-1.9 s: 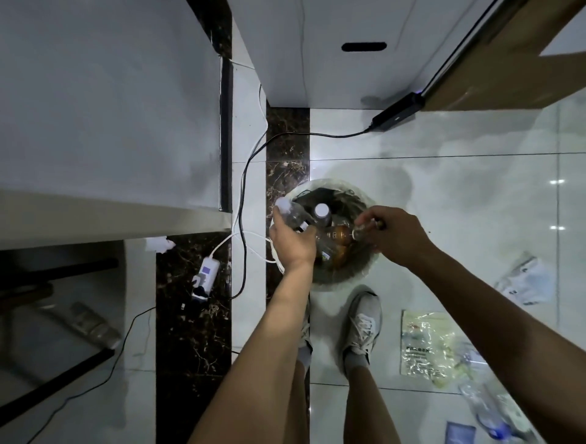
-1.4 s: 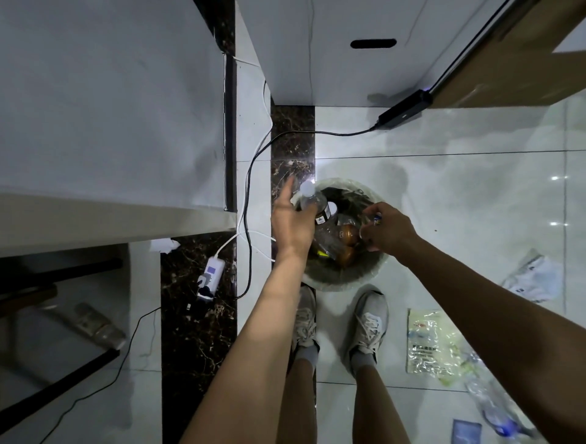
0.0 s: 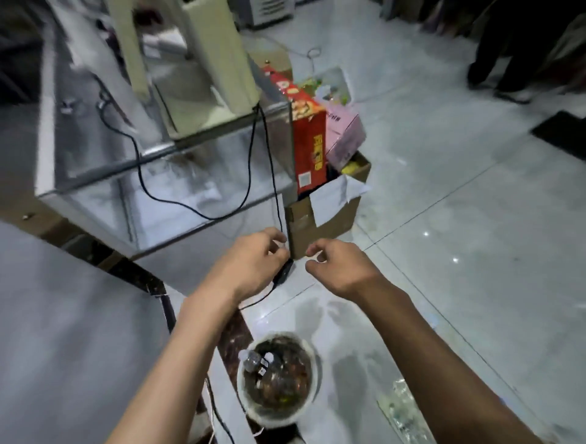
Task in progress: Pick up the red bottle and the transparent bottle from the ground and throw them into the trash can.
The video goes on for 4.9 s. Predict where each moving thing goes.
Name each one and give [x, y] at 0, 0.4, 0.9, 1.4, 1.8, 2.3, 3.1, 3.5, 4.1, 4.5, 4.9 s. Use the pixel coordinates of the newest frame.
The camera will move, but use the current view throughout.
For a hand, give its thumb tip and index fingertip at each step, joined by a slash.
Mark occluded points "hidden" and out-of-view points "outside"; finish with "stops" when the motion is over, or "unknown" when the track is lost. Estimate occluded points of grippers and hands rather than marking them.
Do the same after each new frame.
left hand: [286, 246]/[286, 239] outside unknown
right hand: [306, 259]/[304, 253] outside unknown

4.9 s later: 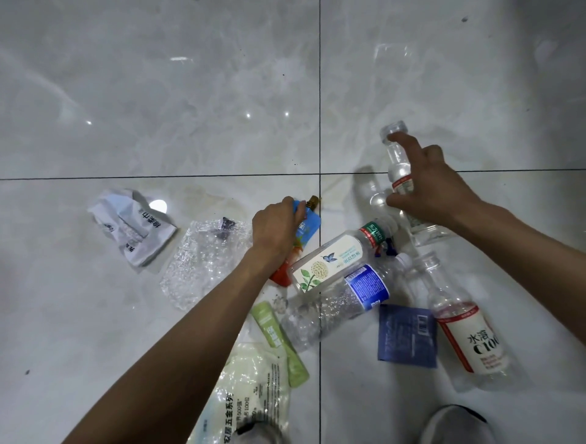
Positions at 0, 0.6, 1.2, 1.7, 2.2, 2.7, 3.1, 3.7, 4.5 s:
red and blue drink pouch: [297, 240] [292, 230] [264, 214] [156, 170] hidden hidden hidden hidden hidden
clear bottle with red-edged label: [409, 186] [389, 180] [375, 150] outside hidden hidden hidden hidden hidden
left hand: [301, 200]/[289, 205] [287, 183]/[281, 203] [268, 159]/[255, 188] [183, 45]/[167, 128] unknown
right hand: [387, 199]/[391, 136] [368, 195]/[368, 132] [352, 166]/[351, 95] [403, 40]/outside unknown

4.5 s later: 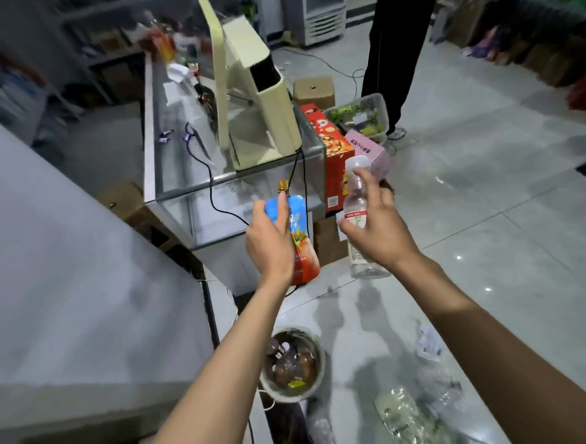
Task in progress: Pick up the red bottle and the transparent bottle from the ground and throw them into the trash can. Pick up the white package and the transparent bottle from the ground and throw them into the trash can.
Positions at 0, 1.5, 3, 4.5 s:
red and blue drink pouch: [296, 240] [288, 343] hidden hidden
clear bottle with red-edged label: [363, 220] [315, 322] [292, 348] hidden
left hand: [279, 193]/[272, 217] [281, 330]/[276, 334] [257, 318]/[258, 318] unknown
right hand: [342, 218]/[357, 166] [293, 329]/[293, 304] [277, 325]/[279, 324] unknown

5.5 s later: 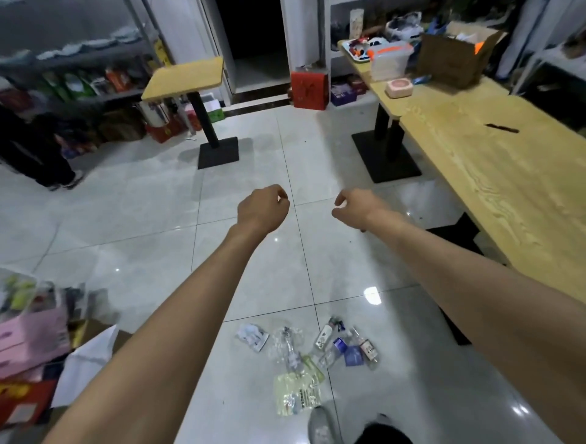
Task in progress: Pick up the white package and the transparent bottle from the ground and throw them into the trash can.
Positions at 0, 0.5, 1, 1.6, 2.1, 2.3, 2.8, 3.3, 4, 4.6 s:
crumpled white package: [252, 336] [252, 336] [252, 336] [252, 336] [255, 327] [256, 328] [269, 335] [275, 343] [223, 323] [100, 382]
clear bottle with pale label and yellow neck ring: [291, 352] [291, 352] [291, 352] [291, 352] [291, 355] [290, 354] [296, 344] [301, 337] [263, 319] [165, 327]
left hand: [279, 199]/[284, 197] [271, 202]/[273, 201] [258, 297]/[259, 294] [256, 331]/[246, 333] [260, 335]/[253, 328] [257, 338]/[250, 328] [265, 342]/[265, 336] [272, 350]/[272, 349] [226, 332]/[224, 327] [108, 375]/[76, 380]
right hand: [337, 209]/[337, 204] [312, 207]/[311, 202] [289, 291]/[287, 286] [294, 342]/[275, 346] [297, 349]/[286, 355] [297, 349]/[287, 354] [303, 343]/[288, 344] [305, 346]/[293, 337] [254, 331]/[255, 318] [138, 347]/[146, 327]

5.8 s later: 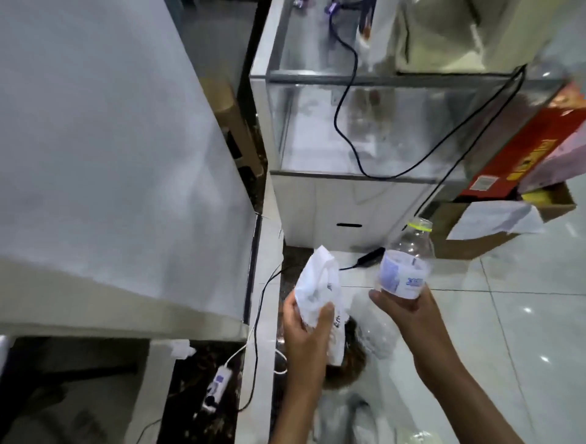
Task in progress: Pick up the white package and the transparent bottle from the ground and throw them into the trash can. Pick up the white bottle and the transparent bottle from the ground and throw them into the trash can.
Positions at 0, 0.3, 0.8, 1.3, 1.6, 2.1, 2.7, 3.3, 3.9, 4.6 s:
crumpled white package: [321, 298] [310, 330] [322, 349] hidden hidden hidden hidden hidden hidden hidden
clear bottle with pale label and yellow neck ring: [396, 288] [358, 321] [354, 338] [330, 363] [330, 361] [326, 367] stops
left hand: [337, 304]/[309, 285] [321, 331]/[301, 319] [319, 351]/[311, 332] [314, 345]/[308, 320] [328, 339]/[323, 317] [423, 326]/[414, 309] outside unknown
right hand: [371, 297]/[384, 278] [336, 329]/[349, 315] [338, 350]/[352, 334] [331, 364]/[339, 353] [343, 357]/[347, 346] [459, 347]/[456, 322] unknown

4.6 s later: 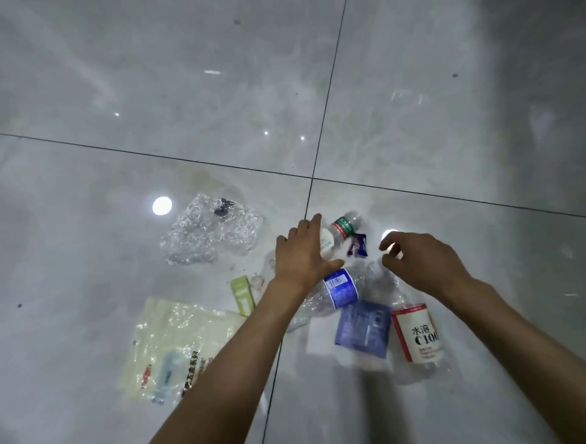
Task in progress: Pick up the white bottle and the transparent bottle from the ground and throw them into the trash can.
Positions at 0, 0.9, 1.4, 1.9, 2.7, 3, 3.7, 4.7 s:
white-label bottle with green neck band: [322, 243] [282, 239] [213, 198] hidden hidden hidden hidden hidden
small dark blue candy wrapper: [358, 244] [348, 257] [354, 223] hidden hidden hidden hidden hidden
left hand: [341, 260]/[317, 216] [307, 241]/[279, 218] [284, 227]/[241, 196] unknown
right hand: [384, 252]/[380, 243] [347, 246]/[348, 243] [356, 221]/[354, 236] unknown

